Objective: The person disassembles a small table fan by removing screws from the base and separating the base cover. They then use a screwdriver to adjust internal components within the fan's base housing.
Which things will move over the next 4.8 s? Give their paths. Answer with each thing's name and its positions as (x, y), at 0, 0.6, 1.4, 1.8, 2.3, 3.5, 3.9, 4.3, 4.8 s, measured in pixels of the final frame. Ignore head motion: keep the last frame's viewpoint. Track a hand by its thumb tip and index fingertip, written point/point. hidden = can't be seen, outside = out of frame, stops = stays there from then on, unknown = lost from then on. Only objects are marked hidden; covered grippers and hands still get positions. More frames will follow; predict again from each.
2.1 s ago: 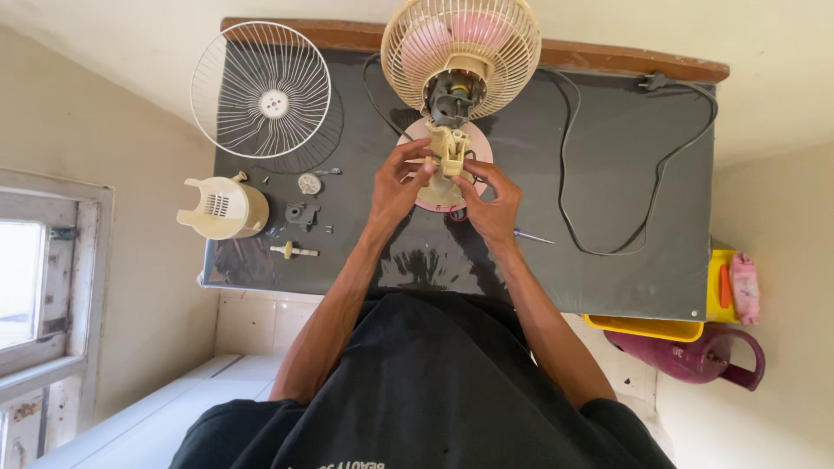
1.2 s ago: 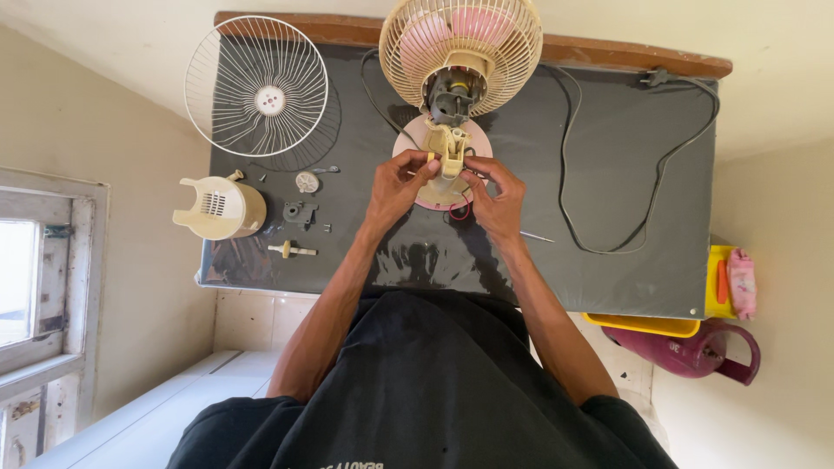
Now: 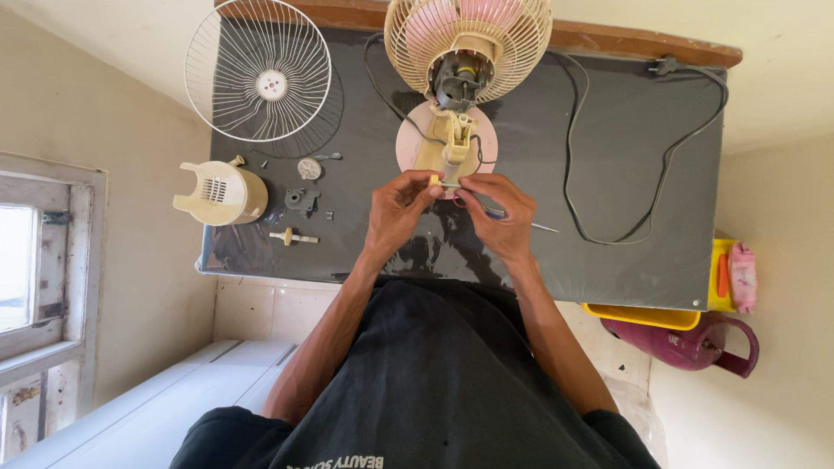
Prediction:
bolt with cream wing knob: (440, 182) (446, 182) (429, 201) (427, 209) (427, 210) (386, 227) (382, 229) (385, 235) (371, 230)
left hand: (437, 190)/(439, 175) (444, 189)/(445, 173) (421, 208)/(423, 199) (418, 216)/(420, 205) (417, 215)/(420, 205) (374, 236)/(372, 224) (373, 238)/(369, 229) (379, 243)/(374, 233) (362, 239)/(361, 230)
right hand: (461, 193)/(465, 179) (468, 194)/(468, 181) (445, 207)/(443, 201) (440, 211)/(438, 216) (445, 202)/(436, 222) (391, 209)/(394, 228) (389, 220)/(387, 225) (394, 221)/(389, 230) (383, 216)/(380, 224)

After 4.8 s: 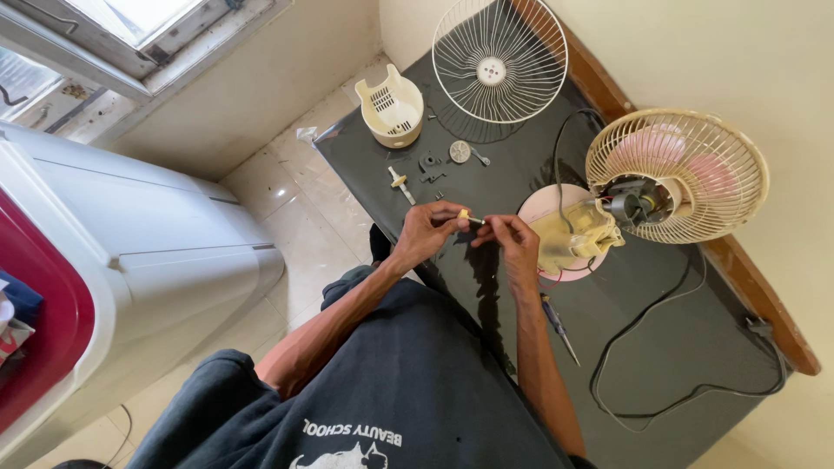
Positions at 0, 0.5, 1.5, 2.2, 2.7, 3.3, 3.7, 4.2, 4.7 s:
bolt with cream wing knob: (469, 216) (467, 225) (470, 187) (465, 177) (473, 169) (487, 160) stops
left hand: (462, 219)/(467, 211) (464, 229)/(462, 219) (460, 194)/(461, 182) (450, 179)/(458, 175) (467, 174)/(467, 167) (538, 218)/(548, 206) (588, 233)/(611, 199) stops
right hand: (497, 219)/(486, 221) (481, 230)/(481, 227) (485, 184)/(485, 181) (474, 168)/(475, 163) (492, 167)/(491, 160) (603, 270)/(604, 260) (641, 253)/(677, 239) (620, 220)/(673, 199) (625, 215)/(666, 196)

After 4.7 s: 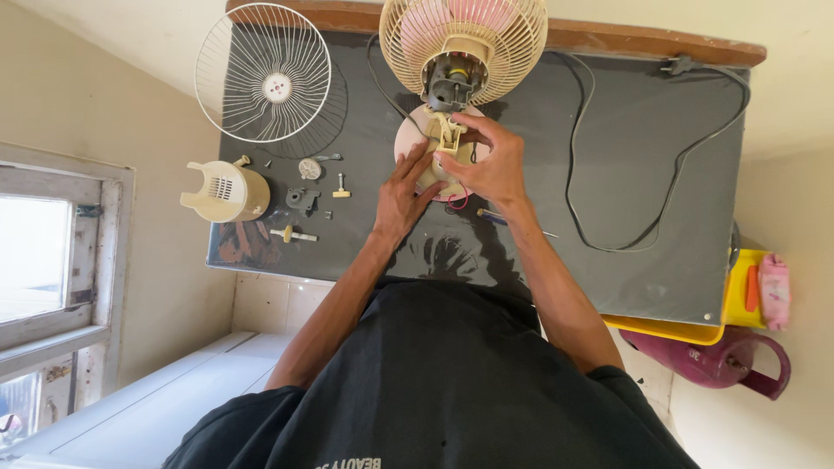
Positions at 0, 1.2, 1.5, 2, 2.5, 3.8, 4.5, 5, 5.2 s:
pink fan base with cream stand: (443, 152) (443, 152) (443, 152) (443, 152) (452, 161) (456, 178) (447, 191) (464, 189) (466, 181)
left hand: (444, 185)/(432, 149) (445, 182)/(429, 148) (437, 185)/(427, 151) (425, 188)/(406, 139) (431, 219)/(418, 134) (438, 226)/(423, 163) (428, 235)/(409, 177) (428, 205)/(419, 176) (425, 189)/(416, 171)
right hand: (441, 154)/(454, 116) (439, 157)/(466, 110) (444, 158)/(464, 116) (492, 163)/(497, 136) (488, 195)/(486, 148) (482, 221)/(473, 170) (468, 224)/(474, 177) (493, 179)/(508, 166) (491, 169)/(513, 158)

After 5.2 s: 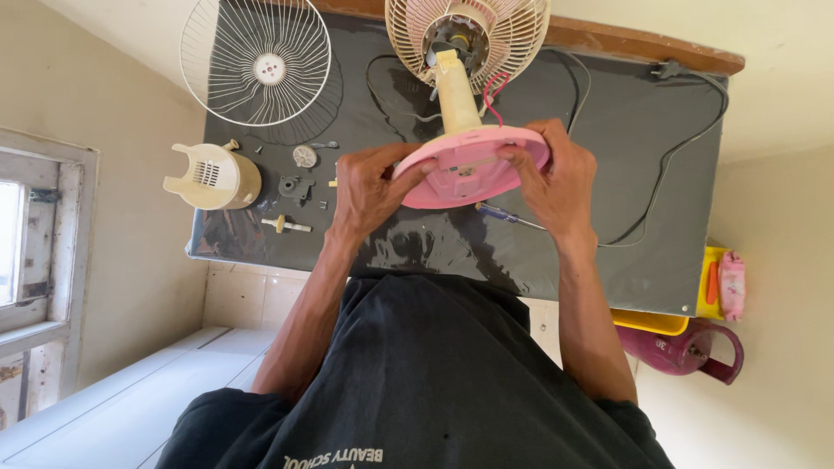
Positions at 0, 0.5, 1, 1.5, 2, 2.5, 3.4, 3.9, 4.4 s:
pink fan base with cream stand: (469, 162) (462, 162) (438, 188) (440, 187) (452, 181) (457, 173) (463, 168) stops
fan head with cream cage and pink blades: (467, 34) (467, 34) (448, 42) (389, 58) (402, 47) (402, 47) (407, 38) (431, 38) (441, 58)
left hand: (433, 165)/(423, 147) (423, 167)/(420, 146) (402, 209)/(407, 173) (415, 187)/(417, 158) (429, 177)/(431, 147) (424, 169)/(419, 143) (358, 45)/(337, 28) (374, 31)/(373, 12) (376, 51)/(349, 35)
right hand: (499, 147)/(519, 137) (493, 149)/(508, 140) (470, 193)/(474, 177) (480, 168)/(480, 162) (490, 167)/(492, 160) (490, 123)/(485, 121) (466, 79)/(466, 62) (478, 81)/(484, 67) (531, 112)/(525, 93)

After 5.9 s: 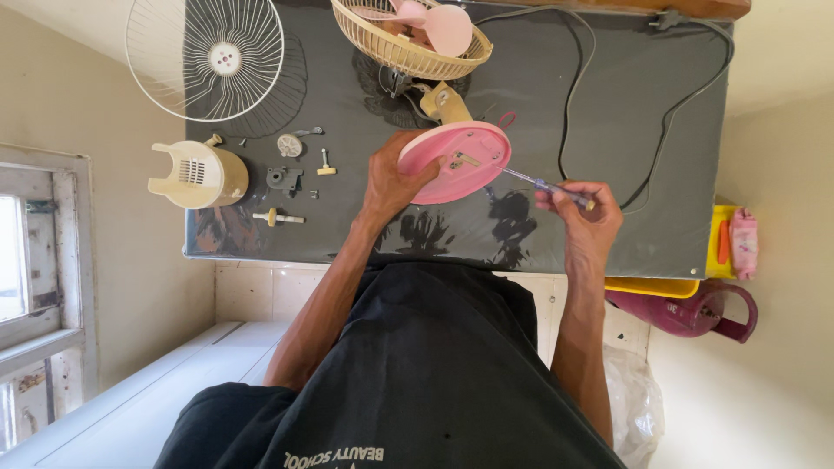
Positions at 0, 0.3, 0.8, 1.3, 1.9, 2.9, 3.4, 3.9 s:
pink fan base with cream stand: (455, 159) (459, 160) (457, 165) (454, 163) (452, 159) (440, 146) (437, 144) (430, 145)
blue-handled screwdriver: (550, 188) (520, 209) (493, 199) (474, 185) (480, 193) (473, 172) (458, 180) (453, 165)
left hand: (440, 162)/(431, 133) (440, 167)/(437, 130) (441, 158)/(440, 127) (434, 148)/(440, 127) (434, 143)/(440, 126) (424, 140)/(433, 111) (411, 142)/(425, 109) (412, 143)/(423, 109)
right hand: (558, 193)/(567, 187) (532, 228)/(534, 211) (497, 205)/(488, 186) (481, 193)/(472, 168) (485, 176)/(461, 165) (486, 168)/(459, 153) (465, 164)/(451, 177) (450, 174)/(461, 176)

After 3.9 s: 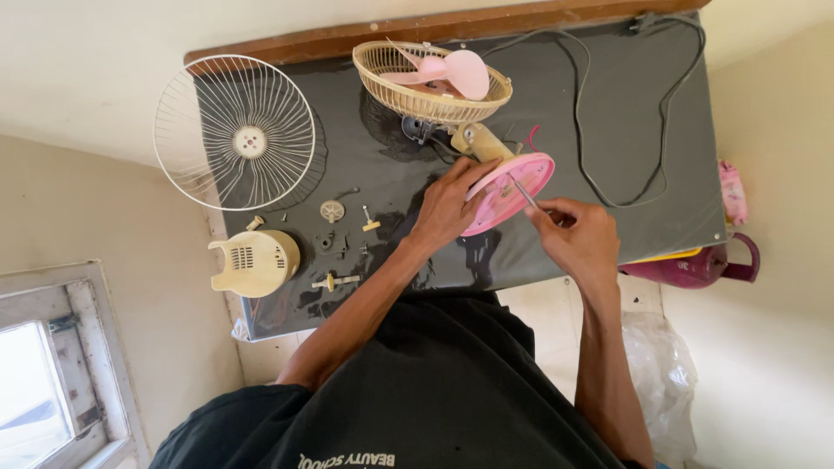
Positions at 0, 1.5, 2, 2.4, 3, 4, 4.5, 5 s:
pink fan base with cream stand: (506, 189) (562, 194) (570, 190) (573, 193) (569, 192) (564, 188) stops
blue-handled screwdriver: (536, 205) (582, 216) (593, 200) (613, 201) (603, 200) (595, 201) (590, 197) (570, 195)
left hand: (488, 191)/(496, 159) (535, 196)/(542, 165) (546, 200)/(551, 157) (552, 192)/(557, 159) (547, 189)/(550, 156) (543, 183)/(545, 150) stops
right hand: (536, 215)/(542, 212) (591, 219)/(588, 214) (611, 190)/(610, 211) (616, 210)/(625, 201) (595, 213)/(622, 195) (600, 206)/(601, 201) (597, 203)/(598, 200) (576, 201)/(571, 201)

